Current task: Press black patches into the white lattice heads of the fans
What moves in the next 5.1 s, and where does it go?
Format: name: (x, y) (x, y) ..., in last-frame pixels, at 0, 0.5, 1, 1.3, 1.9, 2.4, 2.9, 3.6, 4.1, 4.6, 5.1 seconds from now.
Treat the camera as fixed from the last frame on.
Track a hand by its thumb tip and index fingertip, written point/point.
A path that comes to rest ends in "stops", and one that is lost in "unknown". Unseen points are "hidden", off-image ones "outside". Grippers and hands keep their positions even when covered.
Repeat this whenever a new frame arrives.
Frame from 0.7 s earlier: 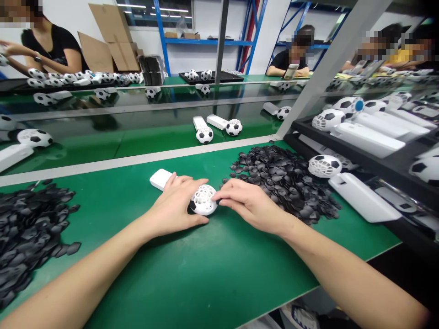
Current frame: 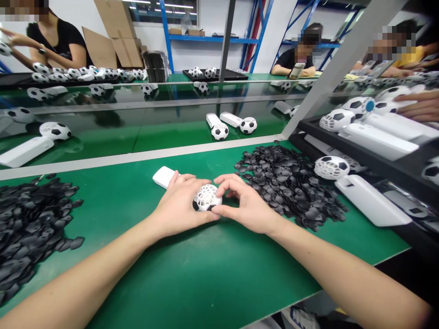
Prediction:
white soccer-ball handheld fan: (193, 192) (195, 186) (206, 190) stops
small black patch: (211, 207) (203, 206) (198, 212) (198, 212) hidden hidden hidden hidden hidden hidden hidden
small black patch: hidden hidden hidden (229, 193) (222, 208) (213, 213) (211, 213) (210, 213) (209, 212) (209, 212) (214, 210)
left hand: (221, 216)/(213, 187) (217, 213)/(210, 184) (212, 222)/(221, 191) (214, 222)/(223, 190) (215, 220)/(222, 191) (219, 217)/(220, 188) (215, 218)/(217, 185) (215, 225)/(217, 184) (214, 224)/(222, 193) (214, 222)/(221, 192) (208, 227)/(218, 184)
right hand: (213, 211)/(219, 200) (228, 184)/(225, 181) (232, 187)/(227, 187) (229, 195)/(216, 192) (224, 208)/(222, 211) (214, 214)/(223, 212) (212, 215)/(222, 210) (211, 217)/(222, 210) (209, 216)/(222, 209) (209, 212)/(221, 208) (216, 221)/(206, 223)

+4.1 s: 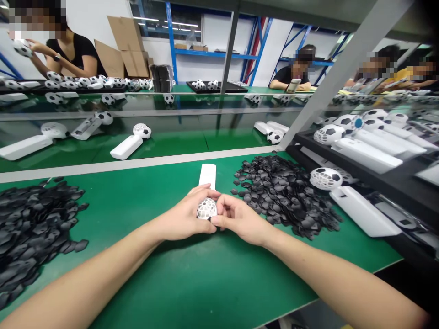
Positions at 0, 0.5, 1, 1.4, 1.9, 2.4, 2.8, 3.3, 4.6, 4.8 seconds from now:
small black patch: (210, 218) (210, 218) (215, 216) (219, 215) (224, 206) (222, 208) (212, 216) (207, 214) hidden hidden
left hand: (214, 230)/(222, 200) (214, 228)/(221, 199) (208, 233)/(218, 192) (209, 233)/(220, 194) (206, 225)/(217, 191) (210, 224)/(217, 190) (213, 223)/(217, 191) (213, 221)/(217, 191) (210, 237)/(216, 187) (183, 167)/(176, 145)
right hand: (210, 222)/(222, 216) (210, 218)/(220, 215) (216, 227)/(207, 229) (223, 215)/(217, 214) (227, 207)/(223, 205) (224, 208)/(222, 209) (214, 214)/(214, 213) (211, 212)/(209, 214) (222, 216)/(213, 218) (225, 208)/(220, 212)

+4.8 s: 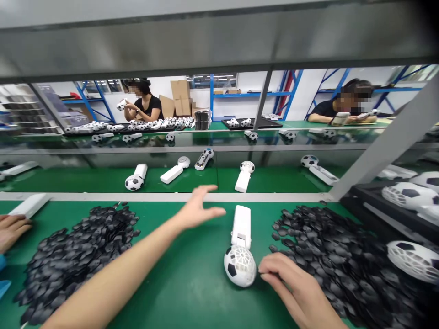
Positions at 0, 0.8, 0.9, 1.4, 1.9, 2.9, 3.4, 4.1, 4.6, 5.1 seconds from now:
white soccer-ball handheld fan: (241, 249) (246, 244) (245, 245) (245, 243) (241, 238) (239, 238) (189, 170) (204, 180) stops
white soccer-ball handheld fan: (204, 159) (204, 159) (204, 159) (204, 159) (204, 159) (204, 159) (204, 159) (251, 169) (218, 264) (236, 258)
white soccer-ball handheld fan: (245, 176) (245, 176) (245, 176) (245, 176) (245, 176) (245, 176) (245, 176) (194, 202) (171, 220) (171, 220)
small black patch: hidden (249, 276) (245, 283) (244, 274) (229, 262) hidden hidden hidden hidden hidden
left hand: (222, 214)/(216, 189) (249, 285)/(252, 253) (246, 285)/(252, 253) (245, 277)/(250, 250) (227, 267)/(244, 245) (236, 261)/(241, 249) (214, 173)/(211, 166) (181, 215)/(192, 205) (215, 225)/(217, 229) (249, 277)/(243, 236)
right hand: (267, 276)/(261, 279) (248, 278)/(256, 280) (247, 281)/(257, 282) (256, 259)/(262, 261) (284, 238)/(274, 234) (238, 258)/(243, 256) (252, 167)/(253, 164) (263, 170)/(249, 173) outside/(227, 259) (274, 253)/(269, 251)

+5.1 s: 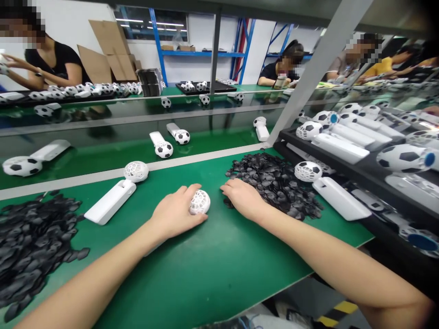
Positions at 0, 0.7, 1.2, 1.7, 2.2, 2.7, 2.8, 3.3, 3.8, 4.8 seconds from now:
white soccer-ball handheld fan: (192, 204) (185, 204) (187, 200) (180, 201) (180, 195) (180, 196) (179, 196) (179, 196) (187, 193) (184, 189)
small black patch: hidden (200, 211) (200, 209) (196, 214) (191, 208) (190, 208) (190, 209) (191, 210) (189, 212) hidden
small black patch: hidden hidden hidden hidden (220, 189) (212, 197) (211, 199) (203, 208) (202, 214) (190, 213)
left hand: (205, 214)/(199, 187) (205, 214)/(197, 188) (202, 211)/(197, 190) (183, 207)/(203, 188) (188, 209)/(203, 187) (204, 217)/(202, 187) (207, 217)/(202, 187) (207, 211)/(202, 189) (205, 219)/(208, 193) (203, 214)/(206, 196)
right hand: (226, 193)/(222, 193) (203, 210)/(203, 210) (203, 211)/(208, 200) (230, 175)/(229, 178) (221, 187)/(217, 188) (218, 196)/(210, 198) (215, 200)/(210, 202) (204, 207)/(211, 206) (230, 174)/(230, 174) (203, 209)/(204, 208)

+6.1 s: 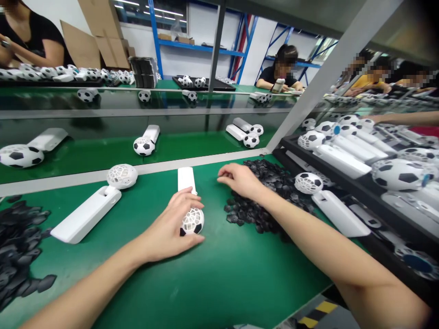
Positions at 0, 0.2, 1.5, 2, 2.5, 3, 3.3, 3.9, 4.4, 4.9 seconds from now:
white soccer-ball handheld fan: (189, 205) (189, 206) (185, 200) (186, 200) (184, 198) (188, 190) (167, 151) stops
white soccer-ball handheld fan: (97, 203) (97, 203) (97, 203) (97, 203) (97, 203) (97, 203) (97, 203) (173, 217) (181, 216) (178, 220)
small black patch: hidden hidden hidden (182, 211) (182, 211) (185, 203) hidden hidden hidden hidden
left hand: (201, 236)/(204, 212) (198, 237)/(202, 215) (185, 219)/(188, 201) (183, 216)/(188, 202) (183, 216)/(189, 201) (182, 200)/(187, 185) (155, 159)/(131, 128) (191, 223)/(187, 188) (202, 219)/(194, 190) (200, 224)/(195, 190)
right hand: (217, 185)/(218, 183) (228, 174)/(227, 176) (186, 210)/(186, 215) (185, 211)/(189, 210) (184, 210)/(189, 209) (192, 199)/(196, 195) (233, 190)/(233, 183) (240, 194)/(236, 192) (231, 198)/(225, 197) (227, 213)/(218, 215)

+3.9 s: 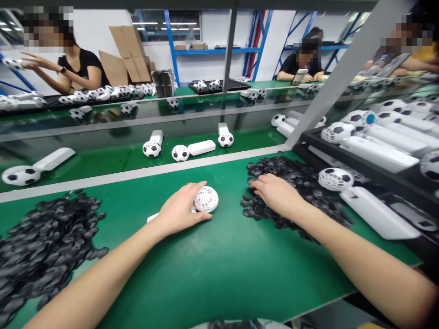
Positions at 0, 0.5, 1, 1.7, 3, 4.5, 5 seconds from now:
small black patch: hidden hidden (235, 196) hidden (201, 207) (201, 209) (200, 212)
left hand: (210, 214)/(205, 183) (219, 210)/(211, 185) (218, 215)/(212, 185) (219, 215)/(215, 185) (194, 202)/(213, 186) (221, 219)/(212, 186) (219, 219)/(217, 192)
right hand: (256, 190)/(253, 188) (247, 192)/(241, 192) (243, 206)/(235, 209) (215, 211)/(210, 213) (235, 193)/(233, 194) (220, 211)/(220, 212) (223, 209)/(226, 198)

